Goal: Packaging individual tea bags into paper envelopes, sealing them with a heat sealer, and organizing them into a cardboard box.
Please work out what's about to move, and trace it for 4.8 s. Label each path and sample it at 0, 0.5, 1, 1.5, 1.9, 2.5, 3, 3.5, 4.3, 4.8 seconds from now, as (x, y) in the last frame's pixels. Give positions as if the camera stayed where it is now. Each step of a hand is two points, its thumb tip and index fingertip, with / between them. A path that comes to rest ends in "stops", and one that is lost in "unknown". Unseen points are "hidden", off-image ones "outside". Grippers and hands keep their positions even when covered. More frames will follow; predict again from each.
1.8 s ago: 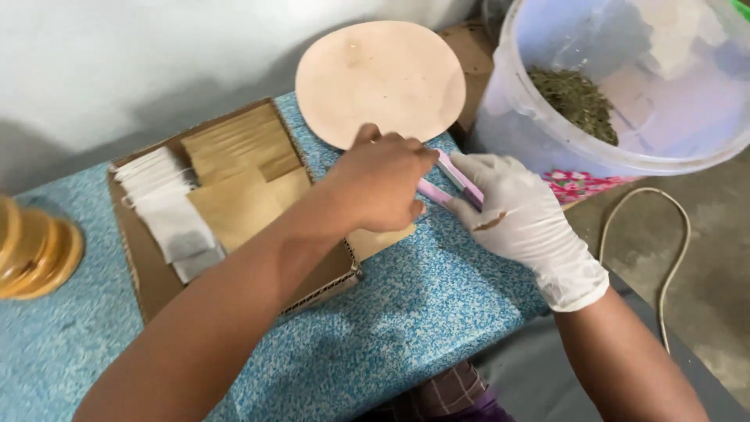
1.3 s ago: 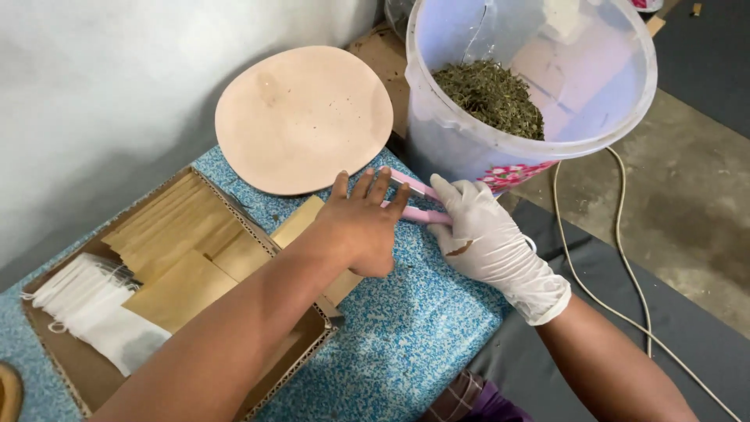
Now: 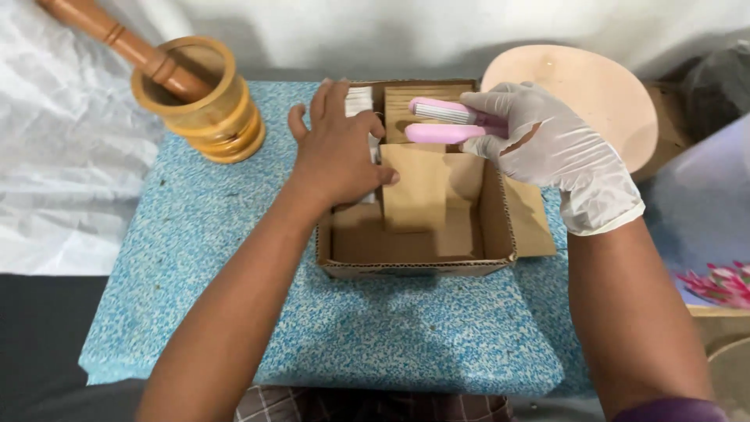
brown paper envelope: (414, 188) (416, 176) (408, 162) (409, 161) (409, 158) (409, 160) (415, 160) (404, 162) (407, 168) (396, 164)
pink handheld heat sealer: (459, 123) (448, 119) (465, 111) (447, 118) (441, 130) (435, 126) (439, 125) (430, 121) (430, 120) (421, 117)
left hand: (396, 178)/(380, 141) (389, 155)/(384, 151) (382, 138)/(377, 135) (387, 146)/(377, 133) (391, 151)/(378, 145) (390, 154)/(379, 150) (400, 150)/(389, 120) (395, 123)/(391, 112) (398, 124)/(398, 110) (388, 115)/(387, 129)
right hand: (480, 141)/(465, 95) (452, 141)/(444, 107) (470, 135)/(459, 89) (452, 131)/(438, 113) (454, 147)/(441, 105) (438, 143)/(435, 111) (441, 141)/(436, 115) (433, 130)/(429, 96) (435, 128)/(464, 137) (432, 125)/(437, 116)

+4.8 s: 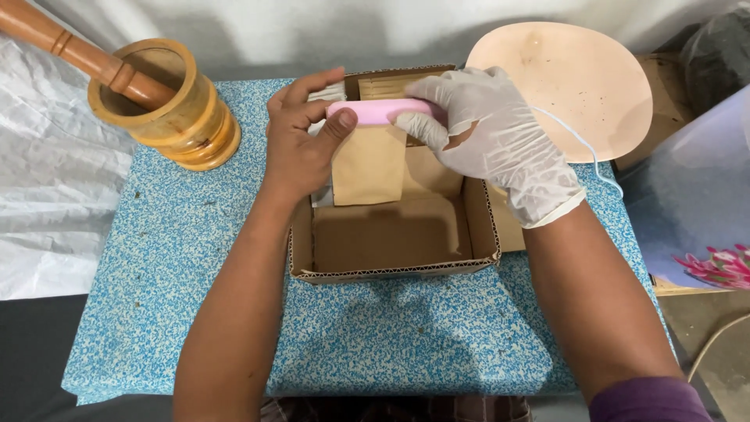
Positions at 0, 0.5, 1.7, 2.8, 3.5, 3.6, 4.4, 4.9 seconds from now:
left hand: (352, 111)/(356, 126) (355, 115)/(359, 120) (376, 147)/(366, 117) (370, 131)/(369, 125) (363, 124)/(361, 108) (363, 125)/(357, 108) (364, 123)/(361, 112) (363, 128)/(353, 129)
right hand: (401, 119)/(409, 108) (382, 119)/(377, 61) (381, 118)/(424, 135) (380, 128)/(421, 119) (383, 125)/(434, 125) stops

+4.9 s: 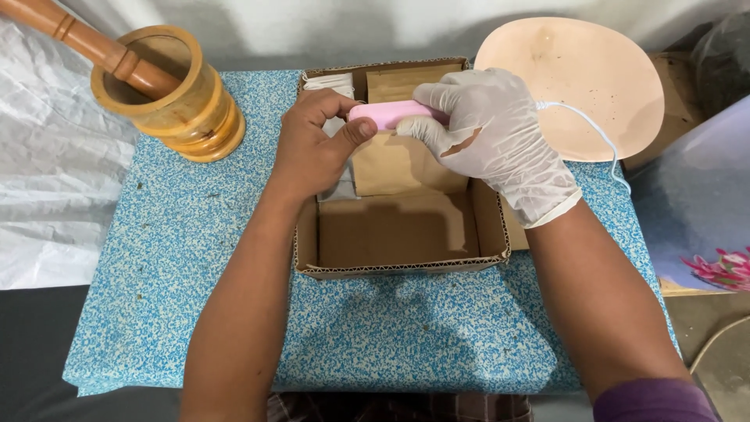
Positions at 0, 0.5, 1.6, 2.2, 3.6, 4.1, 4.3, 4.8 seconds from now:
left hand: (374, 122)/(363, 123) (373, 120)/(370, 108) (374, 119)/(374, 109) (375, 118)/(374, 116) (376, 120)/(372, 126) (375, 118)/(374, 121) (372, 121)/(375, 109) (369, 120)/(372, 104)

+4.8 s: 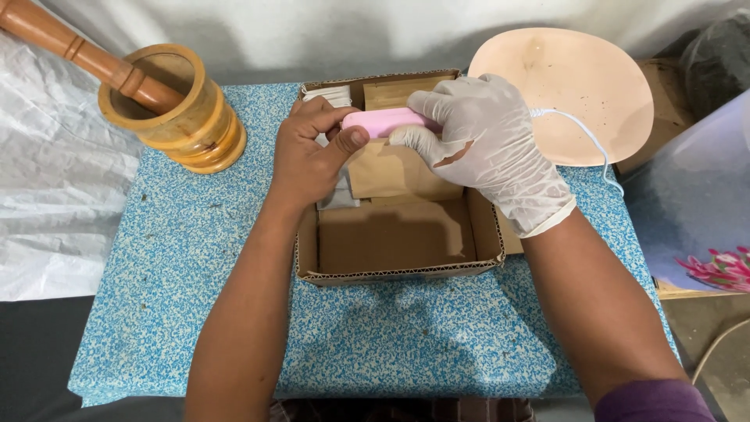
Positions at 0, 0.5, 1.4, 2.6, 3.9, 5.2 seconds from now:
brown paper envelope: (380, 161) (380, 162) (377, 162) (396, 167) (403, 168) (407, 186)
pink handheld heat sealer: (394, 121) (394, 123) (395, 123) (409, 127) (646, 232) (598, 209)
left hand: (365, 131)/(368, 115) (367, 134)/(367, 117) (365, 126)/(366, 120) (383, 138)/(379, 120) (586, 189)/(598, 193) (366, 174)/(362, 122)
right hand: (389, 133)/(438, 130) (390, 133)/(439, 130) (387, 130)/(434, 126) (410, 141)/(427, 115) (600, 252)/(632, 218) (398, 146)/(391, 111)

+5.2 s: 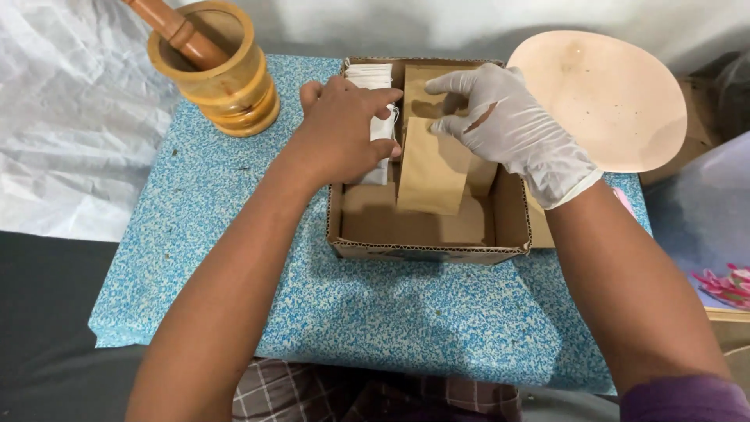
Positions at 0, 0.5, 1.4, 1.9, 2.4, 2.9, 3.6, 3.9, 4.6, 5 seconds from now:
brown paper envelope: (435, 166) (430, 155) (444, 153) (432, 163) (444, 167) (446, 158) (454, 165) (449, 167) (449, 169) (449, 177)
left hand: (399, 148)/(401, 97) (421, 147)/(422, 103) (445, 146)/(407, 146) (437, 133)/(396, 138) (432, 140)/(431, 141) (436, 156)/(427, 156) (429, 164)/(433, 150) (424, 157)/(439, 160) (417, 157)/(420, 143) (421, 170)/(420, 145)
right hand: (433, 125)/(429, 90) (441, 118)/(441, 79) (461, 131)/(466, 88) (453, 139)/(453, 104) (464, 146)/(467, 124) (474, 144)/(470, 106) (490, 158)/(479, 147) (480, 161)/(470, 138) (478, 173)/(470, 141) (466, 172)/(470, 144)

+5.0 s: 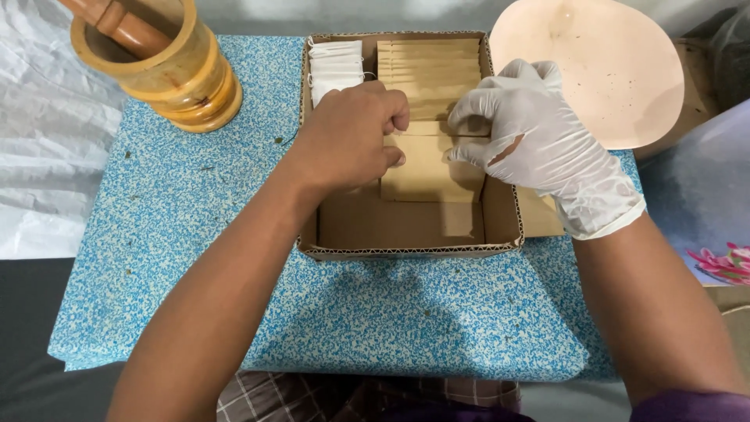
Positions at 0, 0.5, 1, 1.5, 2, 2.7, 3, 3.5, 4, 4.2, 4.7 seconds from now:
left hand: (400, 162)/(396, 134) (407, 192)/(426, 89) (395, 169)/(415, 109) (405, 179)/(412, 111) (402, 178)/(393, 106) (346, 156)/(334, 114) (333, 146)/(325, 108) (333, 124)/(326, 95) (310, 118)/(320, 100) (306, 113)/(317, 113) (320, 109)/(326, 102)
right hand: (449, 161)/(452, 129) (462, 169)/(463, 91) (467, 160)/(461, 101) (465, 164)/(468, 114) (442, 172)/(452, 99) (396, 153)/(383, 115) (381, 148)/(364, 107) (386, 107)/(359, 99) (391, 93)/(357, 98) (387, 103)/(357, 102) (374, 108)/(355, 101)

